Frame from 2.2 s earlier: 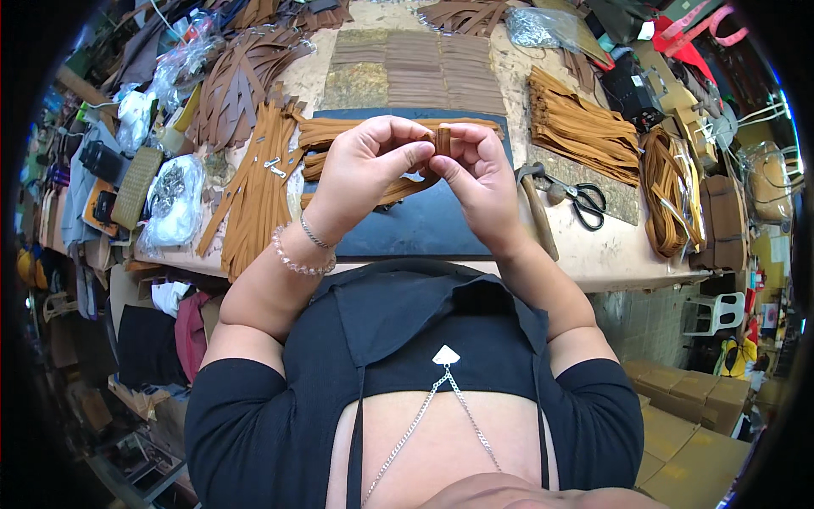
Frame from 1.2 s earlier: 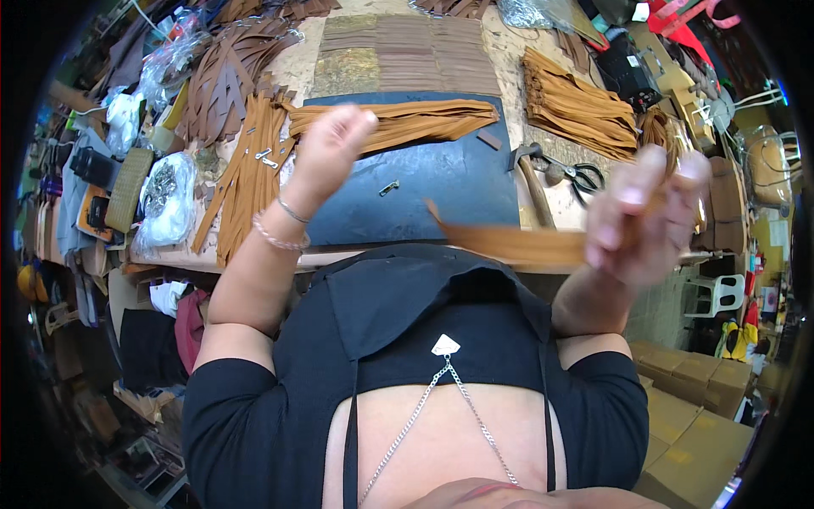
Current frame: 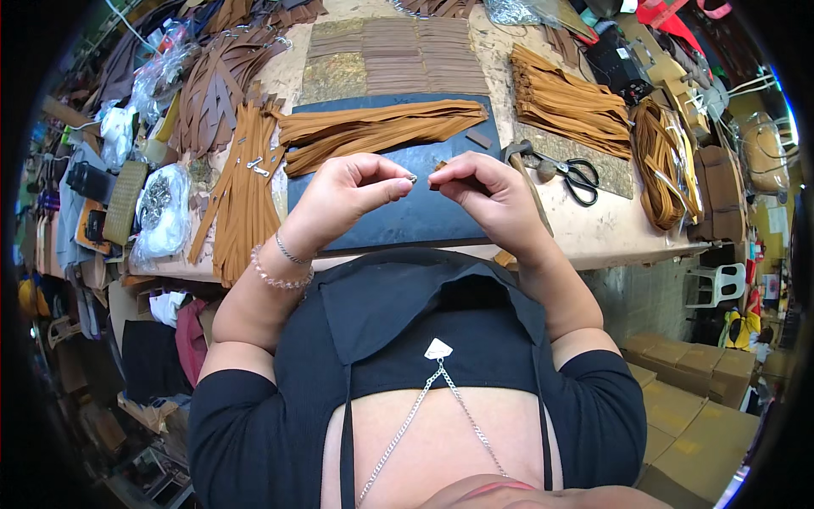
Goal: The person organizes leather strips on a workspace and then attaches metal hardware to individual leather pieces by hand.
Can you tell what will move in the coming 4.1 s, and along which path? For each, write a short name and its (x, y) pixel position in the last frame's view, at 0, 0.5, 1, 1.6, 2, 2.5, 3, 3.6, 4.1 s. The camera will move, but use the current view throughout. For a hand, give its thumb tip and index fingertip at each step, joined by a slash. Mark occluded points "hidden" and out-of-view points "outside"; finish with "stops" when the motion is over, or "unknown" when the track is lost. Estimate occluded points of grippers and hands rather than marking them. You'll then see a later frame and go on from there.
tan zipper tape strip: (444, 171) (433, 187) (429, 195) (431, 196) (433, 193) (455, 193) (458, 188) (473, 193) (454, 204)
metal zipper slider: (412, 179) (416, 189) (417, 195) (421, 200) (424, 198) (428, 199) (429, 193) stops
left hand: (407, 188)/(410, 185) (412, 201)/(412, 192) (410, 202)/(410, 195) (414, 206)/(414, 199) (415, 199)/(417, 200) (415, 187)/(418, 202) (417, 182)/(417, 198) (423, 183)/(417, 200) (411, 177)/(419, 185)
right hand: (442, 193)/(433, 180) (442, 201)/(432, 188) (447, 205)/(433, 196) (452, 204)/(435, 198) (441, 208)/(434, 194) (434, 205)/(428, 185) (437, 196)/(430, 184) (437, 197)/(436, 187) (450, 189)/(433, 163)

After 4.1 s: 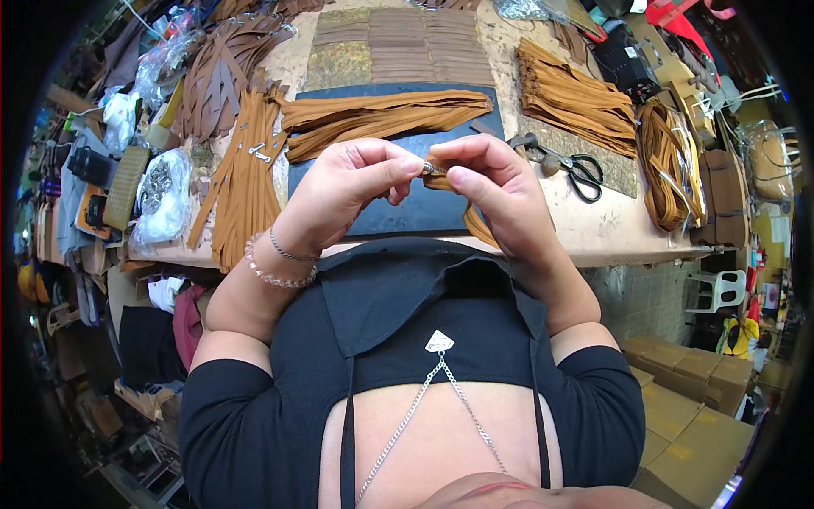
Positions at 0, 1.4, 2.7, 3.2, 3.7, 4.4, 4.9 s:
tan zipper tape strip: (455, 191) (443, 170) (443, 191) (443, 179) (443, 168) (459, 206) (454, 209)
metal zipper slider: (429, 168) (431, 178) (428, 194) (431, 183) (426, 172) (449, 169) (448, 177)
left hand: (413, 162)/(420, 172) (424, 190)/(420, 182) (419, 190)/(425, 197) (416, 192)/(411, 183) (413, 181)/(408, 170) (440, 179)/(442, 157) (438, 185)/(446, 165)
right hand: (452, 176)/(436, 149) (444, 185)/(451, 181) (437, 212)/(442, 207) (437, 196)/(440, 186) (431, 188)/(437, 176) (452, 169)/(441, 159) (447, 174)/(436, 166)

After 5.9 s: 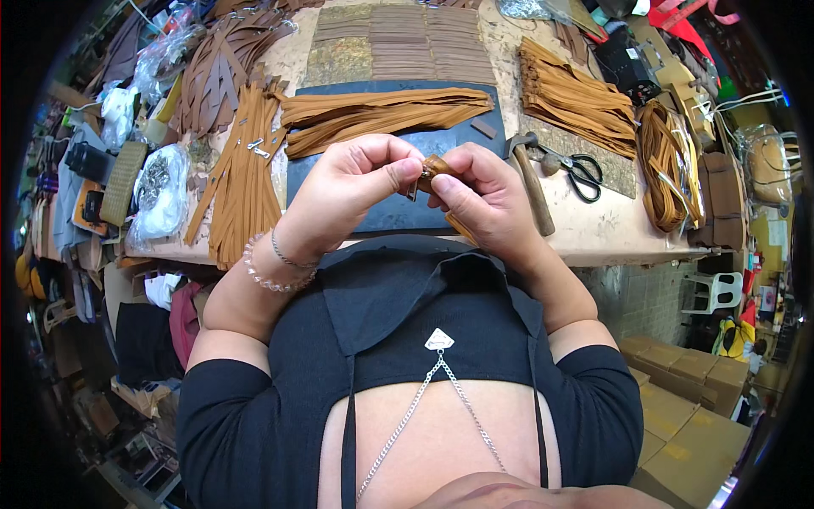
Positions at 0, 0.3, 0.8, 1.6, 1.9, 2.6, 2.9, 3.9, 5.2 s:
tan zipper tape strip: (441, 172) (445, 177) (436, 167) (453, 227) (458, 232) (451, 226) (451, 227) (431, 208) (427, 152)
metal zipper slider: (422, 172) (425, 182) (430, 192) (436, 208) (439, 192) (441, 198) (440, 193) (433, 175) hidden
left hand: (417, 166)/(424, 171) (423, 177)/(423, 175) (420, 185)/(415, 172) (419, 195)/(423, 183) (423, 196)/(419, 187) (427, 189)/(427, 187) (427, 192)/(424, 190) (414, 195)/(413, 182) (398, 181)/(408, 175)
right hand: (434, 184)/(430, 180) (438, 187)/(436, 182) (433, 182)/(436, 176) (444, 200)/(441, 174) (444, 195)/(442, 174) (446, 199)/(441, 180) (447, 194)/(444, 175) (422, 201)/(432, 184) (414, 182)/(422, 185)

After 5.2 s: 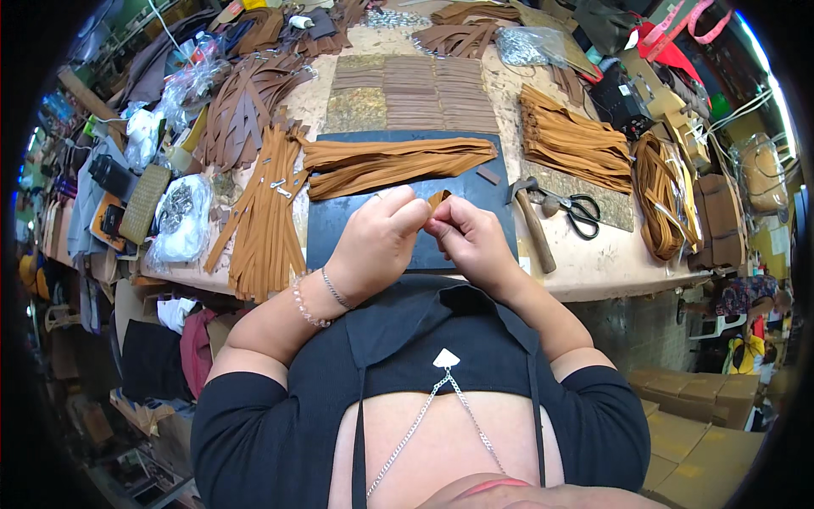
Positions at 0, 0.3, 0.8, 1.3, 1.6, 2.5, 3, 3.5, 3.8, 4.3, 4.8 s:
tan zipper tape strip: (439, 199) (443, 190) (432, 199) hidden hidden (441, 202) (450, 211) (437, 194) (438, 202) (430, 216) (427, 216)
metal zipper slider: hidden hidden (427, 206) hidden hidden (438, 203) (446, 214) (422, 196) (427, 201) (424, 222) hidden
left hand: (413, 225)/(422, 219) (419, 221)/(430, 212) (414, 188)/(428, 192) (420, 211)/(428, 204) (406, 210)/(415, 210) (431, 223)/(424, 201) (429, 221)/(430, 214) (423, 207)/(414, 193) (418, 214)/(413, 196) (422, 230)/(416, 220) (423, 232)/(415, 225)
right hand: (427, 226)/(434, 228) (427, 217)/(433, 219) (432, 211)/(432, 217) (424, 223)/(433, 223) (421, 222)/(426, 222) (437, 217)/(436, 225) (443, 228)/(438, 238) (444, 213)/(457, 197) (442, 220)/(453, 203) (442, 231)/(443, 217) (443, 232)/(442, 226)

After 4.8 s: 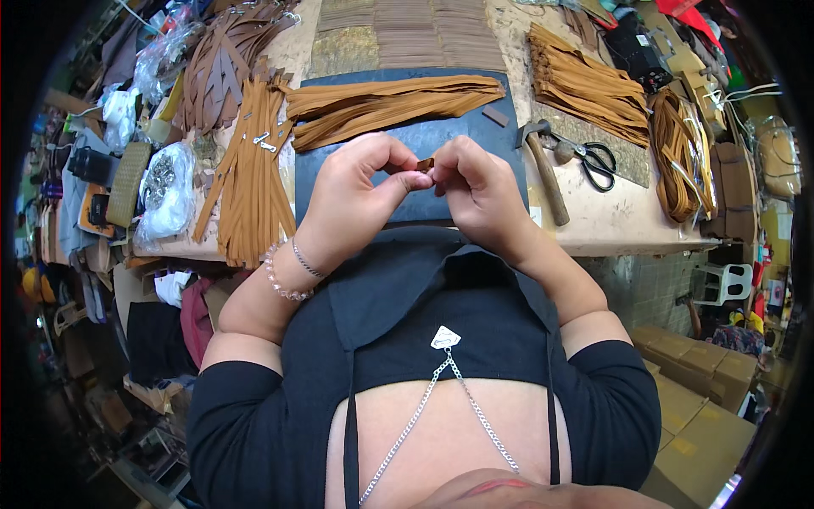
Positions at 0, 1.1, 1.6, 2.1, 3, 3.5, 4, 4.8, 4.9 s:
tan zipper tape strip: (426, 164) (426, 168) (448, 156) (452, 217) (446, 216) (448, 215) (447, 210) (446, 221) (445, 222)
metal zipper slider: hidden hidden (443, 166) (441, 178) (436, 188) (448, 181) (447, 173) (440, 194) (440, 195)
left hand: (422, 183)/(412, 174) (417, 162)/(412, 160) (426, 182)/(418, 170) (424, 187)/(416, 180) (426, 178)/(426, 182) (435, 187)/(434, 182) (431, 179)/(436, 175) (427, 187)/(425, 186) (428, 186)/(426, 185)
right hand: (445, 181)/(443, 176) (431, 185)/(441, 173) (443, 184)/(450, 177) (443, 195)/(449, 173) (440, 198)/(436, 182) (455, 193)/(452, 165) (448, 193)/(449, 159) (445, 201)/(441, 186) (446, 202)/(443, 188)

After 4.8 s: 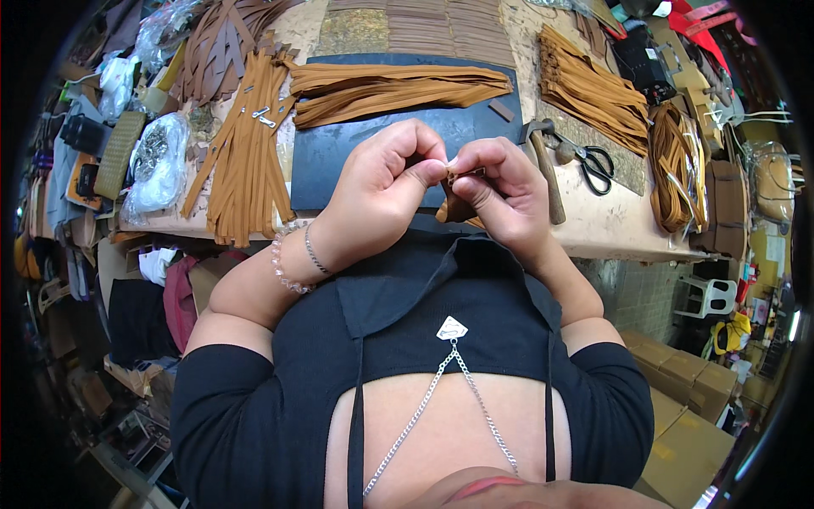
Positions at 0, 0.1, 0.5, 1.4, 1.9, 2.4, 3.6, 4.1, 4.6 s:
tan zipper tape strip: (454, 206) (453, 207) (452, 195) (454, 208) (457, 213) (453, 210) (431, 179) (458, 187) (463, 180)
metal zipper slider: (450, 178) (450, 179) (457, 155) (449, 184) (439, 192) (451, 177) (433, 132) (458, 159) (469, 184)
left hand: (437, 170)/(436, 169) (438, 170)/(437, 168) (444, 155)/(449, 151) (425, 176)/(440, 167) (401, 184)/(437, 174) (438, 172)/(440, 160) (424, 134)/(422, 126) (437, 175)/(439, 159) (438, 196)/(455, 184)
right hand: (454, 185)/(453, 170) (456, 187)/(455, 172) (464, 177)/(463, 141) (463, 186)/(458, 168) (454, 193)/(452, 177) (469, 174)/(463, 163) (439, 179)/(464, 123) (439, 182)/(463, 155) (445, 199)/(472, 177)

